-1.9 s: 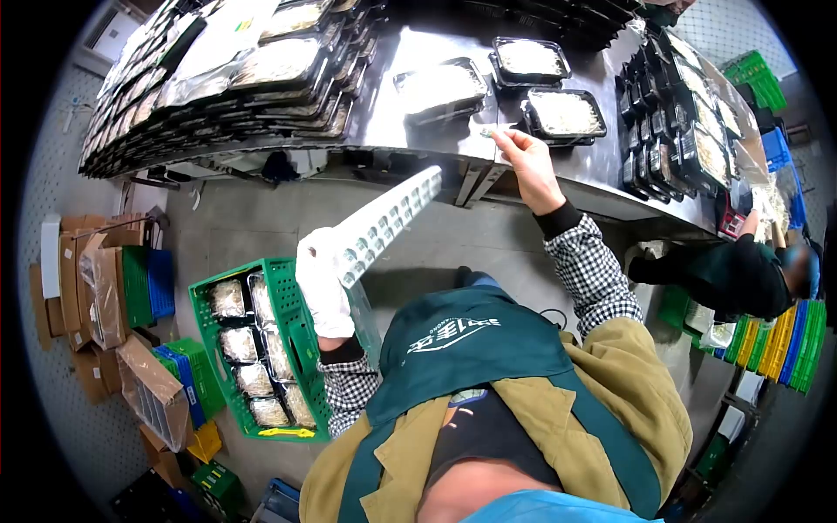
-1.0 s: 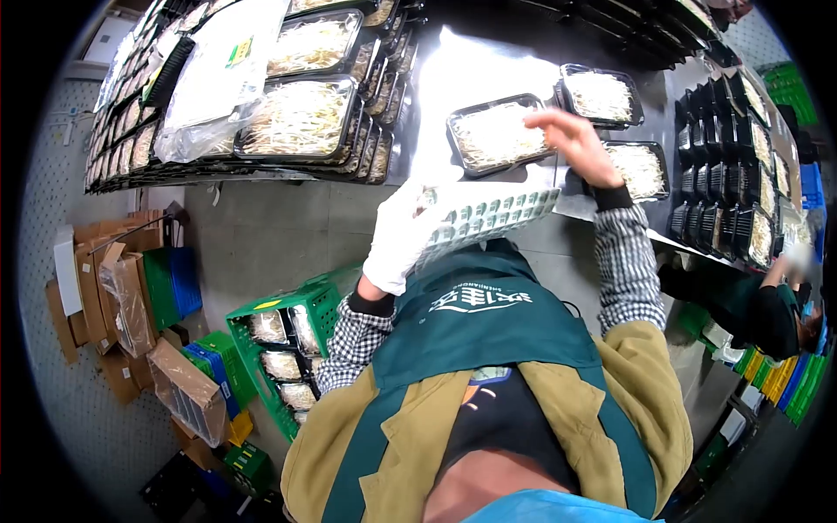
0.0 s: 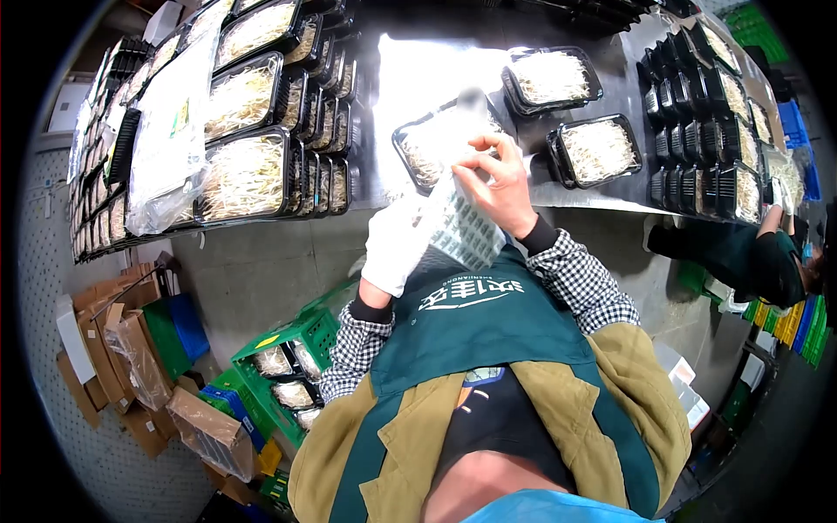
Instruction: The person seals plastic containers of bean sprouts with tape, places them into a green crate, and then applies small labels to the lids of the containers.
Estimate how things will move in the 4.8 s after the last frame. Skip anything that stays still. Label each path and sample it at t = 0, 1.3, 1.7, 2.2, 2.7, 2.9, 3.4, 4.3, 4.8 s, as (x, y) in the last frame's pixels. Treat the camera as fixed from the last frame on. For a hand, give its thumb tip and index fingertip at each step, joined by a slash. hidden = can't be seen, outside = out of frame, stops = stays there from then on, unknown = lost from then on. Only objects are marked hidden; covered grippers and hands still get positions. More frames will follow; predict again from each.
sheet of small green labels: (464, 229) (450, 228) (480, 206) (487, 190) (504, 208) (519, 215) (547, 206) (570, 208) (553, 177)
left hand: (441, 212)/(433, 208) (403, 212)/(397, 209) (468, 182)/(466, 175) (451, 172)/(451, 163) (463, 177)/(463, 178) (476, 173)/(474, 174) (486, 168)/(486, 170) (531, 191)/(531, 185) (513, 163)/(508, 154)
right hand: (462, 174)/(466, 168) (496, 119)/(502, 119) (479, 135)/(485, 136) (503, 148)/(510, 139) (531, 197)/(529, 191) (523, 186)/(520, 147) (554, 185)/(550, 171) (629, 153)/(644, 137) (584, 68)/(586, 72)

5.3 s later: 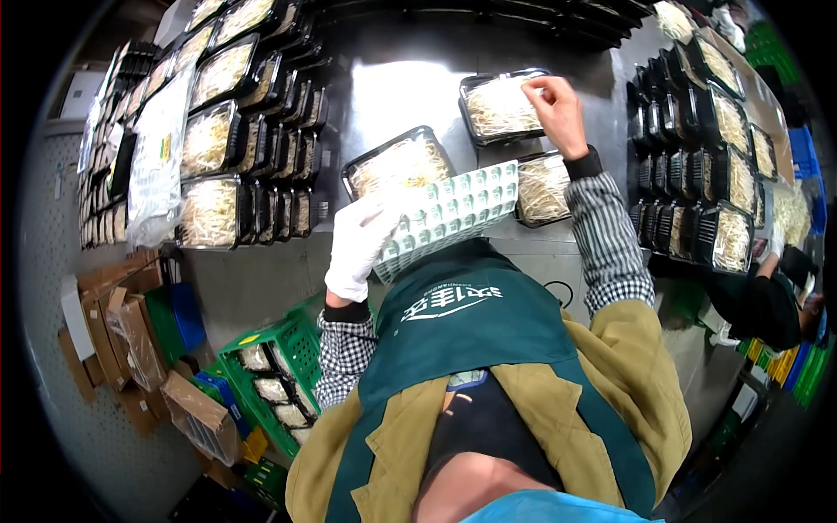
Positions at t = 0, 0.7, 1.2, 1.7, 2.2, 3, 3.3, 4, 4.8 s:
sheet of small green labels: (447, 216) (453, 215) (364, 259) (279, 360) (237, 404) (147, 236) (130, 226) (172, 430) (330, 243)
clear plastic bag of label sheets: (154, 170) (154, 170) (154, 170) (154, 170) (154, 170) (150, 162) (134, 182) (172, 376) (324, 221)
left hand: (400, 211)/(403, 197) (397, 203)/(401, 195) (304, 278)/(305, 259) (255, 375)/(257, 365) (225, 422)/(221, 415) (117, 208)/(117, 202) (91, 214)/(91, 204) (137, 414)/(127, 414) (254, 339)/(243, 334)
right hand: (527, 97)/(529, 93) (540, 104)/(546, 103) (422, 204)/(421, 200) (247, 317)/(257, 295) (205, 351)/(204, 359) (167, 255)/(164, 247) (147, 233)/(146, 231) (206, 435)/(212, 427) (318, 226)/(324, 222)

